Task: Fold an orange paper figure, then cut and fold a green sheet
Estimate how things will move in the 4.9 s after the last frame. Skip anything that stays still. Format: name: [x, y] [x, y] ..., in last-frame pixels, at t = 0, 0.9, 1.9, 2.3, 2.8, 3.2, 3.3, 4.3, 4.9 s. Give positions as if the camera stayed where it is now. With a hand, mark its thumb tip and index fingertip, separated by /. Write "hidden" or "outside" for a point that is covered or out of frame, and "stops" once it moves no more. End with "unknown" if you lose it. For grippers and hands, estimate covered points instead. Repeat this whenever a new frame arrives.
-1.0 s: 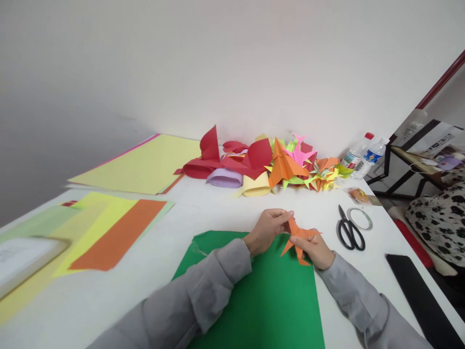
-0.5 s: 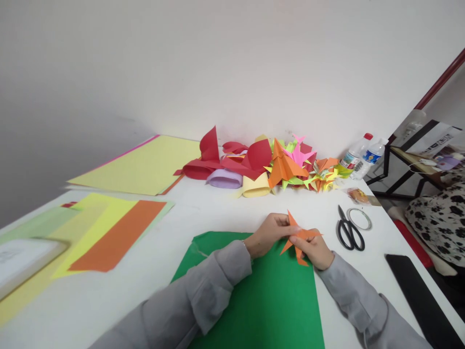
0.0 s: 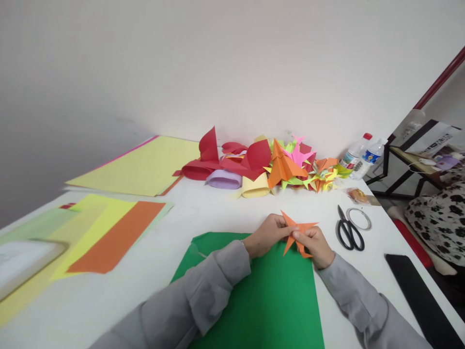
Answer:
small orange origami figure: [296, 231] [298, 229] [293, 214] [290, 210] [291, 213] [295, 220] [294, 221] [294, 219] [283, 227]
left hand: [303, 233]/[298, 237] [302, 230]/[303, 233] [295, 216]/[295, 216] [291, 212]/[292, 211] [293, 215]/[293, 214] [300, 225]/[298, 224] [301, 227]/[298, 226] [295, 217]/[293, 218] [273, 230]/[279, 228]
right hand: [292, 233]/[304, 253] [296, 230]/[306, 249] [317, 211]/[303, 222] [302, 226]/[307, 208] [304, 220]/[308, 210] [299, 225]/[299, 227] [299, 226]/[299, 228] [307, 222]/[298, 222] [288, 226]/[286, 229]

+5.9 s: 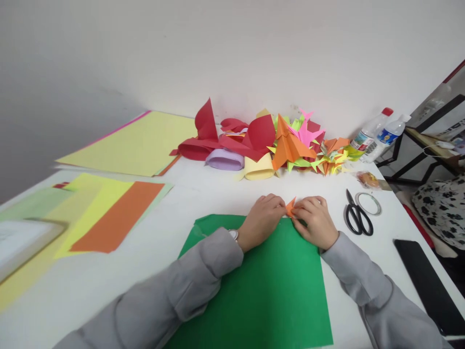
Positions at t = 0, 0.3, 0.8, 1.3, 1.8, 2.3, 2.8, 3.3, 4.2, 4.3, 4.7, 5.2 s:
left hand: [284, 213]/[286, 217] [282, 210]/[285, 213] [282, 205]/[282, 211] [284, 204]/[278, 207] [285, 203]/[277, 205] [281, 203]/[276, 203] [281, 203]/[276, 205] [279, 203]/[273, 205] [276, 203]/[270, 206] stops
right hand: [291, 217]/[290, 215] [289, 211]/[291, 213] [290, 204]/[293, 210] stops

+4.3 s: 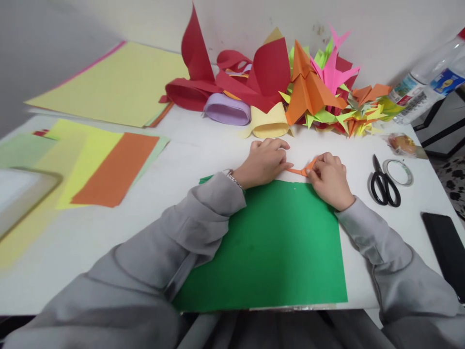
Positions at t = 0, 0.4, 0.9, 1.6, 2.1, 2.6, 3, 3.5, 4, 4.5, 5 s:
left hand: [290, 166]/[283, 168] [290, 166]/[281, 168] [288, 165]/[280, 167] [277, 165]/[281, 167] [288, 169]/[285, 175] [299, 176]/[299, 179] [300, 180]/[301, 180] [302, 182]/[307, 182] [302, 183]/[307, 182] stops

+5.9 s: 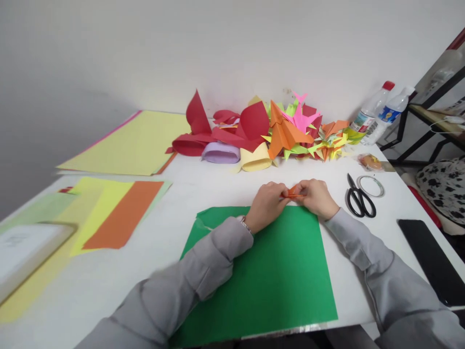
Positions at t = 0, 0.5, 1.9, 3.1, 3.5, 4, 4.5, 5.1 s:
small orange origami figure: [292, 194] [293, 195] [284, 189] [283, 204] [282, 212] [279, 217] stops
left hand: [289, 198]/[288, 200] [292, 198]/[293, 198] [290, 191]/[288, 194] [289, 194]/[291, 203] [294, 202]/[295, 208] [292, 197]/[290, 213] [292, 200]/[288, 217] [291, 200]/[289, 217]
right hand: [292, 199]/[293, 197] [286, 193]/[292, 195] [284, 199]/[286, 201] [289, 189]/[287, 188] [288, 192]/[289, 190] [288, 195]/[287, 194] [294, 186]/[293, 186] [294, 188]/[293, 183]

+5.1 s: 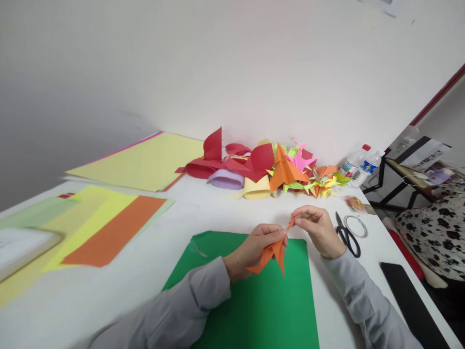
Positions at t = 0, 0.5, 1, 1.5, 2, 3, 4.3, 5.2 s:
left hand: [290, 231]/[285, 248] [289, 225]/[290, 239] [292, 231]/[292, 241] [292, 231]/[292, 241] [287, 228]/[286, 242] [290, 234]/[278, 250] [283, 233]/[274, 253] [289, 233]/[285, 247]
right hand: [293, 221]/[292, 216] [290, 220]/[291, 214] [291, 220]/[292, 212] [292, 218]/[291, 213] [287, 220]/[289, 222] [288, 224]/[292, 226] stops

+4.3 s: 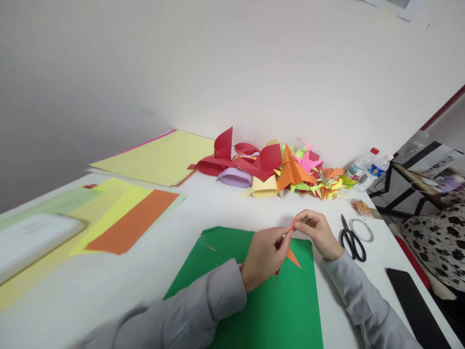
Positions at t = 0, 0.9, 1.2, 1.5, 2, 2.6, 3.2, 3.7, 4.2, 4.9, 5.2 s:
left hand: [290, 232]/[281, 251] [297, 232]/[292, 246] [299, 232]/[292, 247] [298, 230]/[294, 244] [301, 232]/[293, 249] [304, 238]/[297, 250] [300, 237]/[299, 249] [300, 239]/[298, 250] [298, 238]/[296, 247] [300, 234]/[293, 248] [303, 235]/[294, 250]
right hand: [292, 224]/[293, 225] [294, 221]/[296, 226] [295, 220]/[297, 227] [297, 214]/[296, 228] [291, 220]/[301, 233] [289, 227]/[304, 242] [299, 210]/[310, 242] [288, 226]/[302, 247] [289, 227]/[303, 245] [294, 216]/[311, 240] [300, 208]/[310, 238]

